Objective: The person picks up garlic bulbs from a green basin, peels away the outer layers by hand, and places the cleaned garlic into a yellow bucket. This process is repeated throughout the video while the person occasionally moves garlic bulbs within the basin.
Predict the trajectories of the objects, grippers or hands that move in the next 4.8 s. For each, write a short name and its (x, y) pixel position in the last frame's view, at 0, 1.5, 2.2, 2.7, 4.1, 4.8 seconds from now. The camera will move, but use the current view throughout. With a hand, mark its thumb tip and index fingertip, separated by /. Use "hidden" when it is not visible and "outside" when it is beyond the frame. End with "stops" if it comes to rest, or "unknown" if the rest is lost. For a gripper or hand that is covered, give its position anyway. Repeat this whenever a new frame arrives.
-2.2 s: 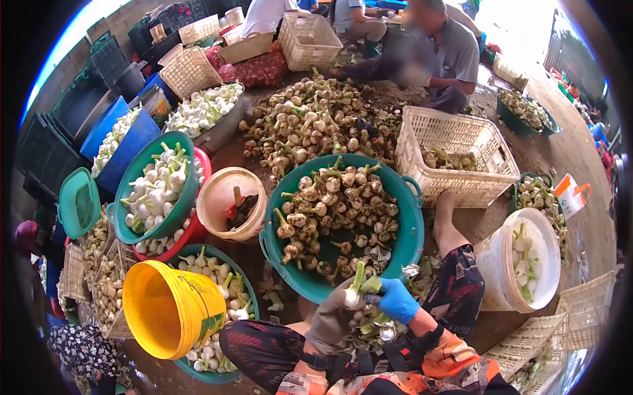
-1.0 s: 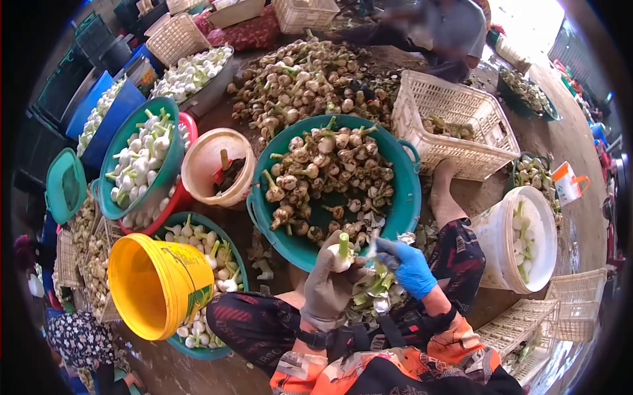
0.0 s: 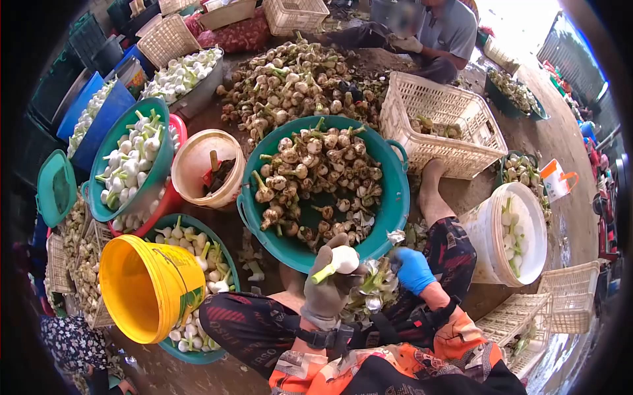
small knife: (390, 257) (382, 223) hidden hidden (375, 248) (372, 265)
garlic bulb with thick green stem: (343, 260) (348, 267) (323, 259) hidden hidden hidden
round garlic bulb with stem: hidden hidden hidden (335, 245) (341, 272) (340, 245)
left hand: (321, 250)/(345, 241) (350, 264)/(351, 237) (317, 245)/(316, 239) (337, 247)/(336, 238) (331, 247)/(346, 246) (324, 240)/(332, 240)
right hand: (392, 262)/(391, 258) (388, 222)/(387, 219) (331, 235)/(334, 227) (347, 248)/(338, 225) (375, 245)/(373, 232) (373, 269)/(372, 256)

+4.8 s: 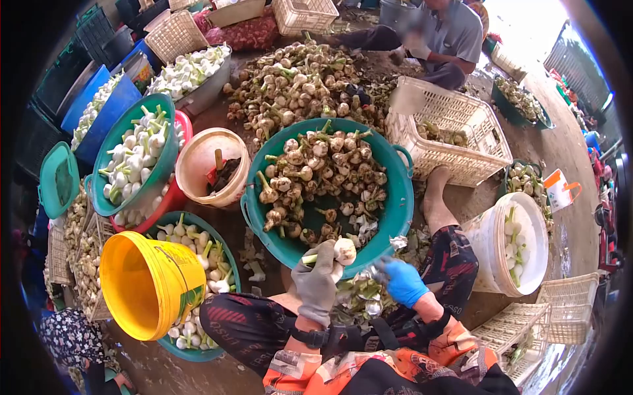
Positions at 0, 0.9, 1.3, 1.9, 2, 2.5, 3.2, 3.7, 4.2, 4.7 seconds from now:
small knife: (374, 271) (361, 259) (355, 253) hidden hidden hidden hidden hidden hidden hidden
garlic bulb with thick green stem: hidden (344, 290) (344, 290) (344, 290) (344, 290) (325, 282) (287, 266) hidden hidden hidden
round garlic bulb with stem: (343, 251) (321, 247) (348, 253) (320, 255) (317, 258) (300, 278) (216, 303) hidden hidden hidden
left hand: (328, 245)/(336, 245) (304, 245)/(318, 241) (340, 253)/(341, 247) (301, 248)/(305, 232) (296, 249)/(303, 234) (281, 258)/(290, 248) (191, 284)/(200, 264) (200, 263)/(187, 242) (311, 241)/(320, 241) (332, 251)/(305, 228)
right hand: (375, 275)/(375, 262) (375, 275)/(376, 281) (355, 251)/(355, 230) (406, 264)/(400, 252) (395, 271)/(387, 260) (341, 301)/(343, 299) (309, 252)/(286, 247) (315, 231)/(308, 228) (333, 224)/(332, 220) (329, 229)/(326, 227)

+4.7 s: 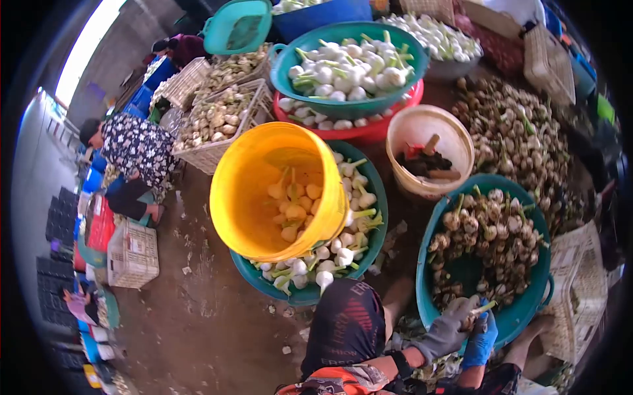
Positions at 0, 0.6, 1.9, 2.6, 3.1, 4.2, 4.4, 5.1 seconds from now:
small knife: hidden hidden hidden (496, 316) (476, 345) hidden hidden hidden
garlic bulb with long stem: (469, 319) (471, 325) (464, 317) (470, 312) (475, 319) (474, 346) (483, 357) hidden
left hand: (470, 330)/(475, 294) (465, 333)/(474, 297) (466, 327)/(477, 299) (471, 313)/(477, 300) (473, 326)/(482, 305) (474, 341)/(479, 334) (471, 332)/(469, 336) (282, 159)/(287, 153)
right hand: (484, 311)/(480, 302) (489, 314)/(491, 303) (481, 316)/(484, 306) (487, 322)/(491, 310) (476, 349)/(485, 333) (457, 360)/(490, 334) (490, 361)/(494, 348) (526, 312)/(529, 305)

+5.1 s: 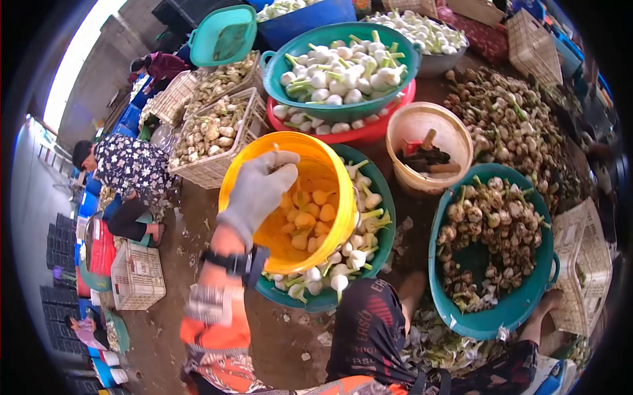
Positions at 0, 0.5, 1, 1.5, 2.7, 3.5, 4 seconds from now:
peeled white garlic bulb: hidden hidden (277, 187) hidden (483, 305) hidden hidden
left hand: (296, 169)/(298, 163) (319, 214)/(307, 201) (273, 178)/(280, 169) (291, 190)/(289, 185) (501, 270)/(507, 253) (484, 302)/(487, 307) (481, 276)/(472, 266)
right hand: (535, 292)/(538, 284) (527, 289)/(529, 283) (520, 313)/(523, 307) (506, 338)/(512, 330) (516, 290)/(500, 258) (528, 276)/(533, 265) (484, 253)/(478, 254)

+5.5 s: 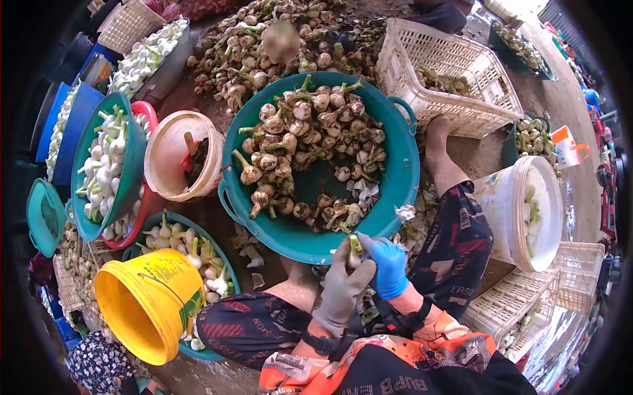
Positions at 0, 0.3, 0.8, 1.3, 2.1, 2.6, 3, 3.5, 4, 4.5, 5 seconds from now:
small knife: hidden (373, 230) hidden hidden hidden (342, 263) (339, 267) (344, 261) (340, 263) (348, 264) (341, 251)
small garlic bulb with stem: (355, 257) (345, 259) (346, 266) (340, 265) (329, 262) (333, 253) (329, 256) (325, 257) (328, 257) (330, 263) (314, 262)
left hand: (361, 258)/(356, 240) (336, 252)/(347, 241) (360, 266)/(351, 233) (342, 250)/(346, 233) (308, 245)/(326, 232) (328, 241)/(320, 231) (320, 242)/(318, 232) (312, 241)/(311, 232) (315, 243)/(315, 233) (332, 250)/(329, 229) (304, 247)/(303, 224)
right hand: (366, 250)/(361, 234) (379, 233)/(372, 223) (368, 265)/(361, 257) (355, 280)/(352, 267) (395, 243)/(380, 245) (351, 264)/(344, 244) (347, 267)/(341, 255) (341, 259)/(339, 244) (340, 260)/(337, 252) (345, 263)/(344, 261) (360, 240)/(352, 245)

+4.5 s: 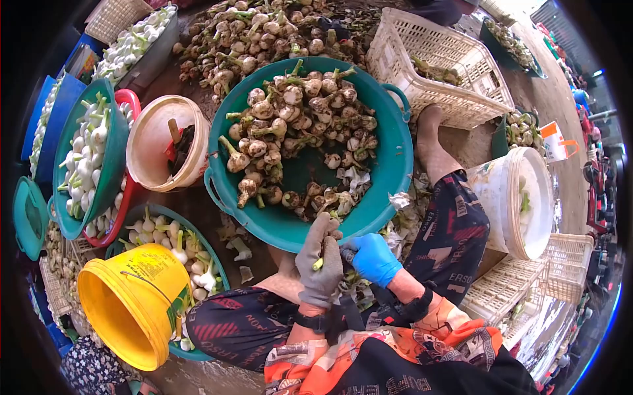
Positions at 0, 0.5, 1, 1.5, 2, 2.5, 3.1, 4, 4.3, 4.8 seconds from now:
small knife: (345, 253) (339, 240) (342, 228) (345, 217) (347, 207) (362, 219) (374, 222) (358, 230) (386, 237) (354, 243)
small garlic bulb with stem: (327, 252) (311, 252) (320, 240) (323, 237) (337, 251) (338, 257) (349, 257) (331, 258) (330, 275) (264, 292)
garlic bulb with green stem: hidden hidden hidden (348, 167) (344, 233) (351, 245) (362, 247) (345, 236) (332, 248) (248, 257)
left hand: (330, 239)/(326, 216) (300, 236)/(297, 211) (304, 220)/(306, 209) (311, 217)/(315, 210) (354, 238)/(338, 212) (363, 251)/(351, 221) (365, 243)/(367, 236) (347, 236)/(343, 223) (305, 243)/(326, 224) (221, 266)/(236, 243)
right hand: (343, 252)/(341, 250) (359, 227)/(350, 232) (354, 160)/(349, 151) (347, 167)/(348, 163) (348, 215)/(344, 205) (364, 238)/(360, 219) (375, 247)/(370, 221) (357, 245)/(353, 231) (395, 229)/(383, 235) (357, 266)/(351, 246)

